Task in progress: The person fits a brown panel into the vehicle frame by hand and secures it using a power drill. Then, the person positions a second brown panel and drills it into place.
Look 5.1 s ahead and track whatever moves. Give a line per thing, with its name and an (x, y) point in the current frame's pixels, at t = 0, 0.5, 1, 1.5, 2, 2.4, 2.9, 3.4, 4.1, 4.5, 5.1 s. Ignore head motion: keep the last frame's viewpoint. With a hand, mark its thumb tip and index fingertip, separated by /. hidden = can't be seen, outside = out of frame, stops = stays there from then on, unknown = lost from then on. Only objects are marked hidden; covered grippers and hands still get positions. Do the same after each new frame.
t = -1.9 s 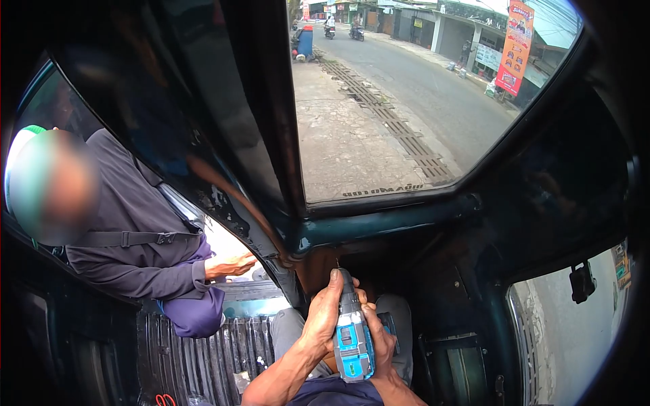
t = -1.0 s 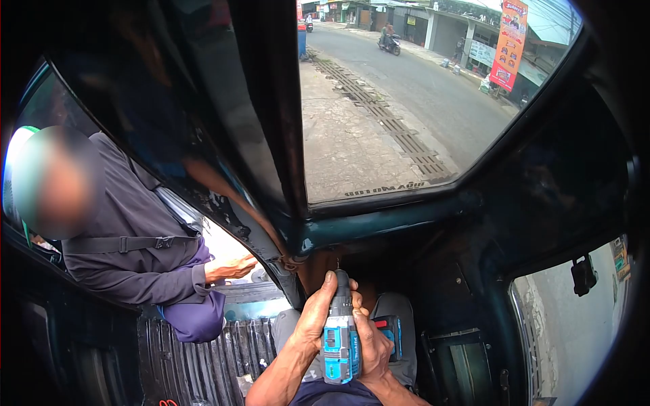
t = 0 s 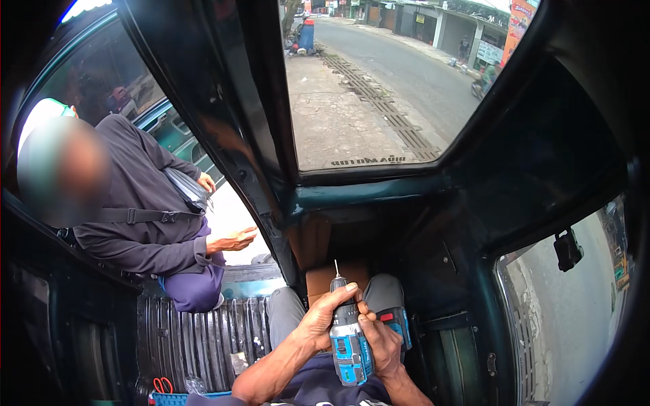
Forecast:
blue cordless power drill: (349, 340) (349, 340) (332, 300) (332, 299) (332, 300) (332, 301) (324, 298) (326, 296) (330, 298) stops
left hand: (347, 284)/(357, 297) (348, 286)/(353, 296) (329, 253)/(344, 256) (330, 253)/(343, 256) (331, 255)/(344, 258) (330, 256)/(343, 258) (317, 250)/(341, 262) (316, 245)/(339, 264) stops
right hand: (359, 335)/(365, 316) (360, 334)/(359, 314) (341, 302)/(345, 273) (340, 301)/(345, 272) (339, 302)/(346, 273) (337, 302)/(345, 272) (336, 303)/(339, 271) (337, 299)/(337, 269) (339, 299)/(340, 267) stops

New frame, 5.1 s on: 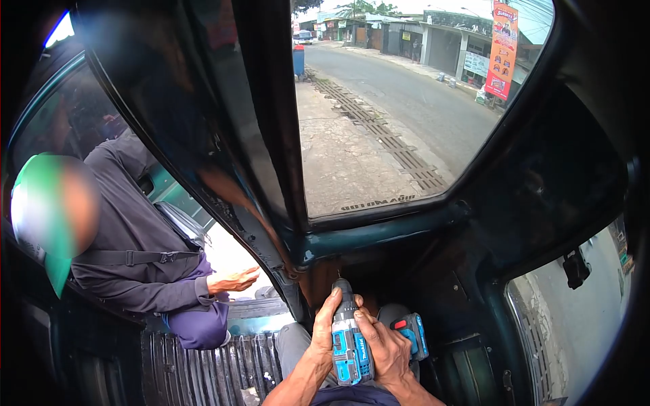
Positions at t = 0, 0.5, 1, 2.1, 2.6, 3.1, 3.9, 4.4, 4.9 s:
blue cordless power drill: (349, 340) (351, 341) (350, 341) (348, 340) (349, 340) (349, 340) (366, 383) (380, 400) (377, 399)
left hand: (333, 289)/(356, 304) (331, 290)/(357, 305) (325, 288)/(354, 303) (322, 284)/(355, 296) (322, 283)/(354, 297) (319, 286)/(355, 297) (356, 338)/(369, 343) (373, 361)/(382, 366) (379, 360)/(380, 367)
right hand: (357, 340)/(360, 312) (357, 341)/(360, 312) (357, 339)/(360, 311) (358, 339)/(361, 311) (358, 341)/(358, 312) (360, 339)/(360, 313) (374, 375)/(374, 358) (386, 391)/(388, 376) (385, 388)/(383, 377)

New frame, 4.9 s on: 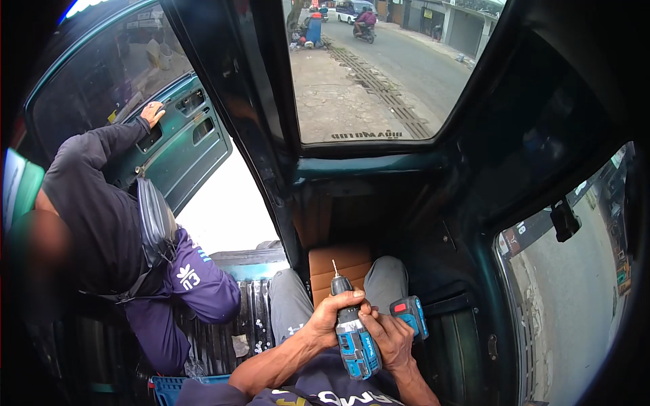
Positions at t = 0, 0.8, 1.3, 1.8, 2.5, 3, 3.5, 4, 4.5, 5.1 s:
blue cordless power drill: (355, 336) (333, 268) stops
left hand: (360, 291)/(360, 299) (334, 222)/(346, 225) (333, 222)/(346, 225) (326, 220)/(340, 230) (322, 205)/(341, 220) (316, 205)/(341, 220) (314, 207)/(341, 220) (314, 206)/(341, 219) (324, 202)/(339, 216) (338, 209)/(341, 218)
right hand: (365, 328)/(363, 311) (340, 273)/(349, 240) (338, 271)/(348, 238) (336, 271)/(338, 238) stops

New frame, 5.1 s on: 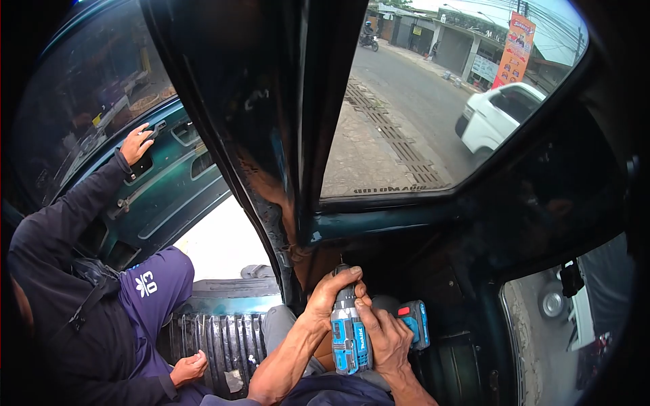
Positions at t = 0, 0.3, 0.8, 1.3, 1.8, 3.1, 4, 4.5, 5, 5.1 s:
blue cordless power drill: (349, 329) (350, 329) (353, 328) (356, 328) (355, 327) (356, 330) (459, 306) (461, 293) stops
left hand: (355, 268)/(357, 277) (353, 267)/(357, 276) (355, 268)/(361, 277) (356, 263)/(358, 275) (356, 264)/(356, 273) (355, 270)/(362, 278) (462, 265)/(457, 267) (460, 253)/(459, 257) (458, 249)/(456, 253) (458, 247)/(456, 252)
right hand: (357, 329)/(360, 301) (358, 331)/(363, 301) (366, 327)/(373, 300) (369, 330)/(377, 305) (364, 330)/(376, 302) (360, 334)/(377, 310) (438, 320)/(439, 314) (442, 305)/(442, 303) (435, 309)/(436, 308) (436, 309)/(436, 307)

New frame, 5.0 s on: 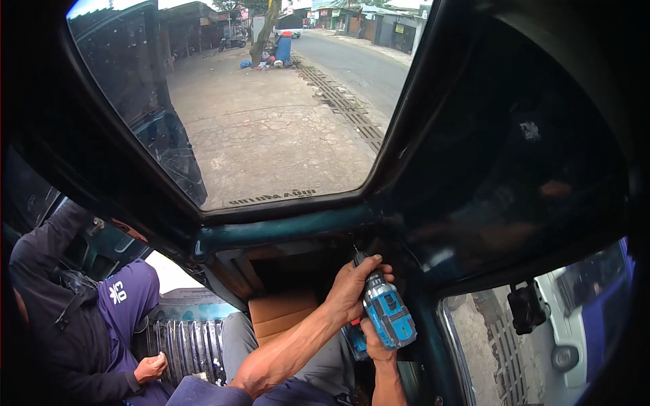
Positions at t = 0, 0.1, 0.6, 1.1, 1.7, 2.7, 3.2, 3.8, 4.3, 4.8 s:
right hand: (362, 323)/(363, 323) (363, 323)/(363, 321) (367, 320)/(366, 317) (372, 317)/(371, 316) (370, 318)/(375, 311) (368, 323)/(369, 324) (368, 319)/(368, 320) stops

